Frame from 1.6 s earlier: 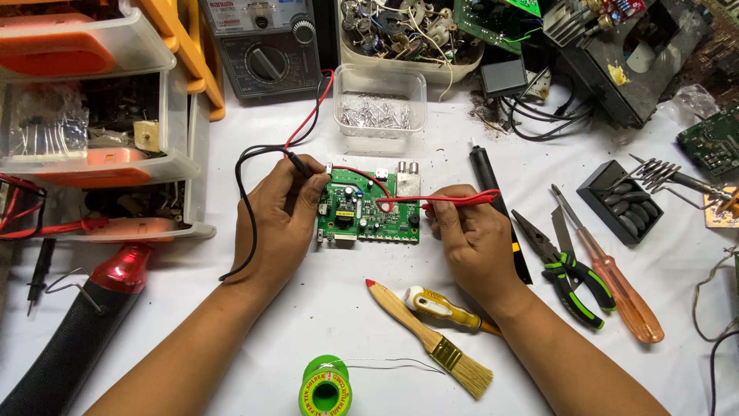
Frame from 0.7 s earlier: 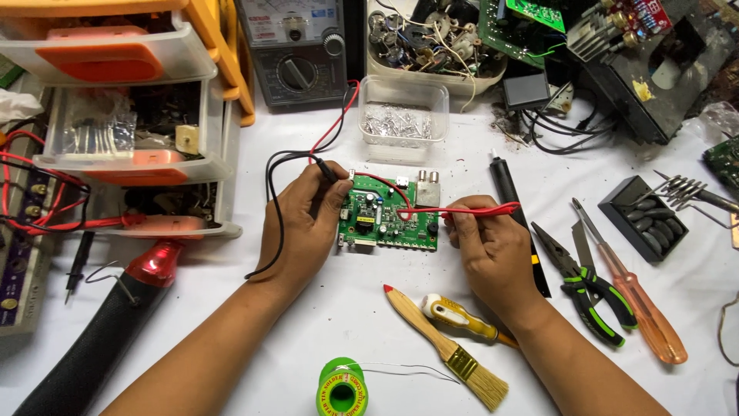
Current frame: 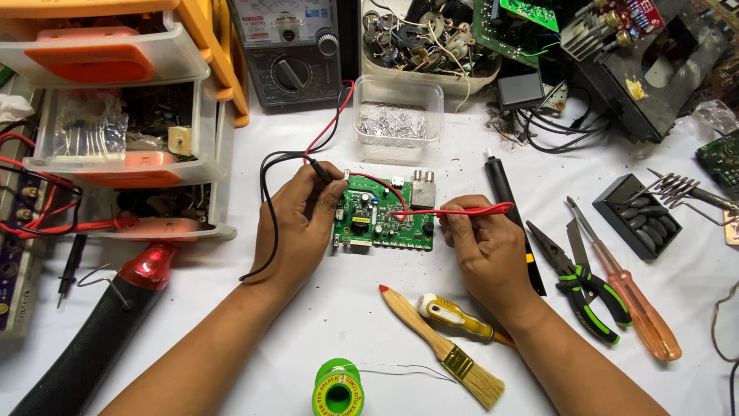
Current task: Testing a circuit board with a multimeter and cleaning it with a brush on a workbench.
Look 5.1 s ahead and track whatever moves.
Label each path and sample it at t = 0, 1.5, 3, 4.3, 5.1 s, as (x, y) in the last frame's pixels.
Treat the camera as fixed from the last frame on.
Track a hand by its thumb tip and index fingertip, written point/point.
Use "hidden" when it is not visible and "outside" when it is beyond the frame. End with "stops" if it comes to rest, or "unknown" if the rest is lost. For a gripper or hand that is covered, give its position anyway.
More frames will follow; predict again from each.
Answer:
right hand: (459, 208)/(445, 211) (457, 209)/(442, 209) (445, 212)/(430, 211) stops

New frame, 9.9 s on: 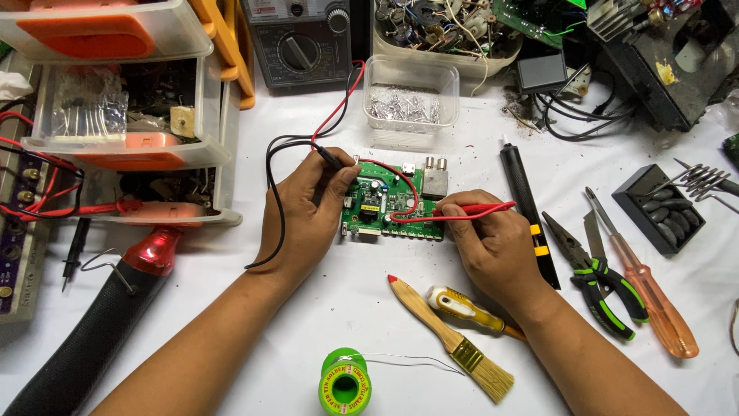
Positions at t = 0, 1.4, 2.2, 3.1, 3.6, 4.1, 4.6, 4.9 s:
right hand: (453, 204)/(439, 203) (458, 203)/(441, 204) (451, 209)/(437, 212) (451, 209)/(436, 212) (447, 210)/(433, 213) stops

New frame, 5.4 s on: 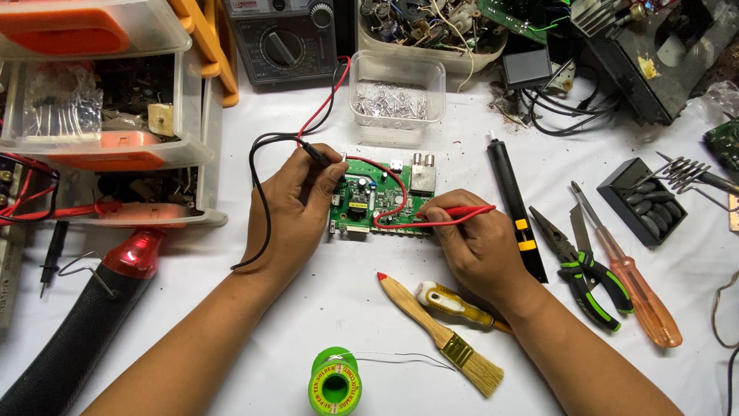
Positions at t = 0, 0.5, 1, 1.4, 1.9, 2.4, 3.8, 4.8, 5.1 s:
red multimeter probe: (455, 211) (455, 211) (453, 211) (459, 207) (459, 194) (454, 202) stops
right hand: (435, 208)/(424, 213) (439, 206)/(423, 211) (436, 207)/(422, 213) (438, 203)/(425, 208) (434, 197)/(421, 200) stops

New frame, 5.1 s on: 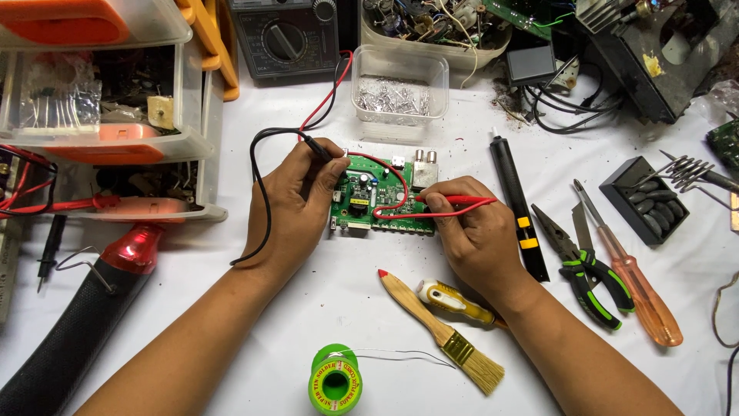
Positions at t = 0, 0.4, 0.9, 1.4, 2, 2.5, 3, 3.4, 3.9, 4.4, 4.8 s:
right hand: (435, 191)/(424, 192) (435, 192)/(422, 192) (435, 192)/(424, 195) (434, 195)/(423, 198) (437, 194)/(425, 199) (436, 199)/(421, 199) (428, 205)/(416, 207) stops

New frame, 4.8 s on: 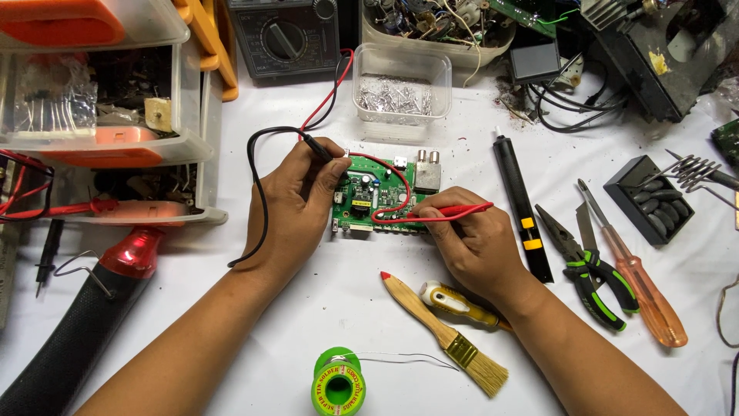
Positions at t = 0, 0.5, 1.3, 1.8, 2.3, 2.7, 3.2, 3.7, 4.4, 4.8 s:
black multimeter probe: (319, 149) (321, 150) (319, 155) (328, 159) (309, 153) (311, 150) (311, 163) (312, 153) (317, 153) (319, 152)
red multimeter probe: (454, 210) (454, 209) (463, 202) stops
right hand: (427, 206)/(415, 210) (430, 206)/(418, 210) (442, 201)/(422, 204) stops

